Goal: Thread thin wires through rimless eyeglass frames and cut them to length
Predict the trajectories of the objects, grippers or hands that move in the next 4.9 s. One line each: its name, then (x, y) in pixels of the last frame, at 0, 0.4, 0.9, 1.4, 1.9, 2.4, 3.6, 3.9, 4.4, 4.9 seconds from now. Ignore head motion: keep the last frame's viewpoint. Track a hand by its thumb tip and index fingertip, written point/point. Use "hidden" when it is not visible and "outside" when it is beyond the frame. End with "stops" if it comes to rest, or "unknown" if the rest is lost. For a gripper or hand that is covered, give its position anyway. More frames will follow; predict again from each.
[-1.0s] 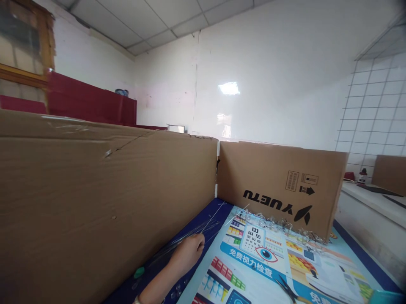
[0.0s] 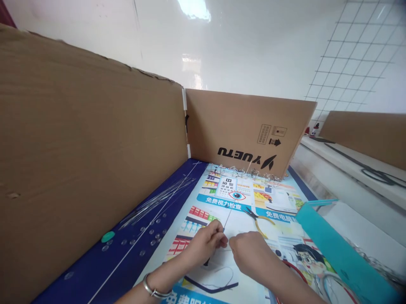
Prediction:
thin metal wire: (226, 222) (232, 225) (233, 219) (238, 212) (236, 214) (238, 211) (238, 213) (240, 215) (231, 230) (229, 221)
red-handled scissors: (292, 270) (292, 270) (292, 270) (292, 270) (292, 270) (292, 270) (292, 270) (292, 270) (292, 270) (274, 278)
left hand: (222, 234)/(222, 237) (222, 243)/(223, 246) (224, 244)/(220, 242) (225, 248)/(222, 240) (223, 250)/(220, 245) (221, 250)/(220, 251) (224, 249)/(221, 249) (227, 240)/(223, 250) (227, 238)/(221, 248) (225, 232)/(221, 240)
right hand: (239, 250)/(236, 255) (232, 246)/(231, 250) (228, 241)/(225, 242) (225, 241)/(225, 246) (224, 243)/(222, 249) (226, 240)/(226, 244) (225, 239)/(222, 242) (226, 238)/(226, 238) (230, 234)/(229, 234) (296, 296)/(276, 270)

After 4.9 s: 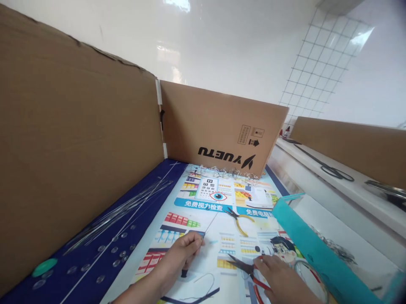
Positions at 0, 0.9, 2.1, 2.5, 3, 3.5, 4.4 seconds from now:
thin metal wire: (209, 225) (221, 224) (226, 232) (215, 237) (211, 234) stops
red-handled scissors: (254, 274) hidden (221, 256) (223, 257) (221, 257) (262, 258) (255, 264)
left hand: (205, 237)/(202, 246) (207, 246)/(212, 240) (204, 259)/(217, 254) (202, 259)/(212, 263) (206, 254)/(210, 260) (203, 240)/(206, 243) (199, 251)/(201, 257)

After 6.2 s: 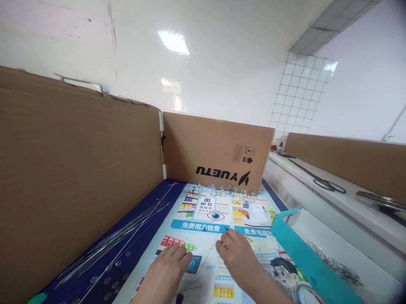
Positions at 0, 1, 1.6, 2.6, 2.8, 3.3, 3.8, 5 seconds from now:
thin metal wire: (204, 246) (210, 217) (207, 216) (206, 222) (206, 223) (214, 215) (221, 230) (218, 231)
left hand: (180, 262)/(188, 267) (195, 220)/(200, 220) (192, 218)/(198, 218) (203, 214)/(201, 217) (203, 214)/(201, 217) (204, 216)/(203, 222) (211, 243)/(210, 242) (203, 242)/(207, 238)
right hand: (221, 250)/(220, 250) (227, 223)/(222, 224) (221, 221)/(218, 223) (213, 218)/(214, 220) (214, 217)/(214, 220) (225, 214)/(224, 217) (228, 223)/(231, 225) (226, 224)/(227, 224)

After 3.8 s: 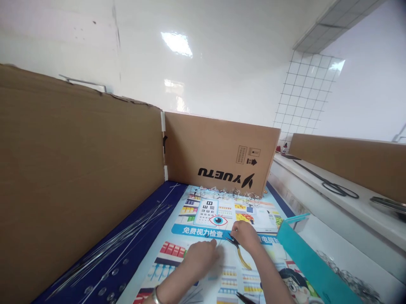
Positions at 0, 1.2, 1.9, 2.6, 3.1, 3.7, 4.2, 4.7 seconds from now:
thin metal wire: (224, 237) (220, 238) (221, 242) (214, 236) (213, 235) (213, 239) (214, 239) (222, 242)
left hand: (213, 252)/(212, 250) (205, 250)/(210, 245) unknown
right hand: (232, 229)/(234, 231) (229, 230)/(231, 230) (228, 232)/(230, 232) (219, 229)/(218, 240) (215, 227)/(214, 235) (204, 243)/(198, 237) (210, 250)/(208, 255) (224, 237)/(223, 241)

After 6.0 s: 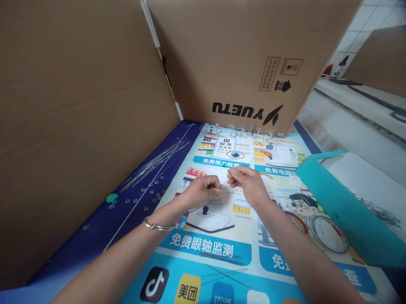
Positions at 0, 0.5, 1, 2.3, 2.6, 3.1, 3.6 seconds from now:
thin metal wire: (225, 182) (218, 189) (224, 187) (225, 187) (223, 189) (223, 178) (226, 176)
left hand: (219, 190)/(218, 192) (207, 193)/(207, 198) (198, 203)/(202, 204) (223, 194)/(223, 197) (225, 198)/(226, 203) (224, 201)/(224, 206) (223, 199)/(223, 206)
right hand: (233, 169)/(230, 171) (231, 169)/(228, 172) (242, 162)/(238, 166) (227, 180)/(224, 182) (224, 183)/(220, 187) (220, 193)/(215, 195) (221, 192)/(218, 195)

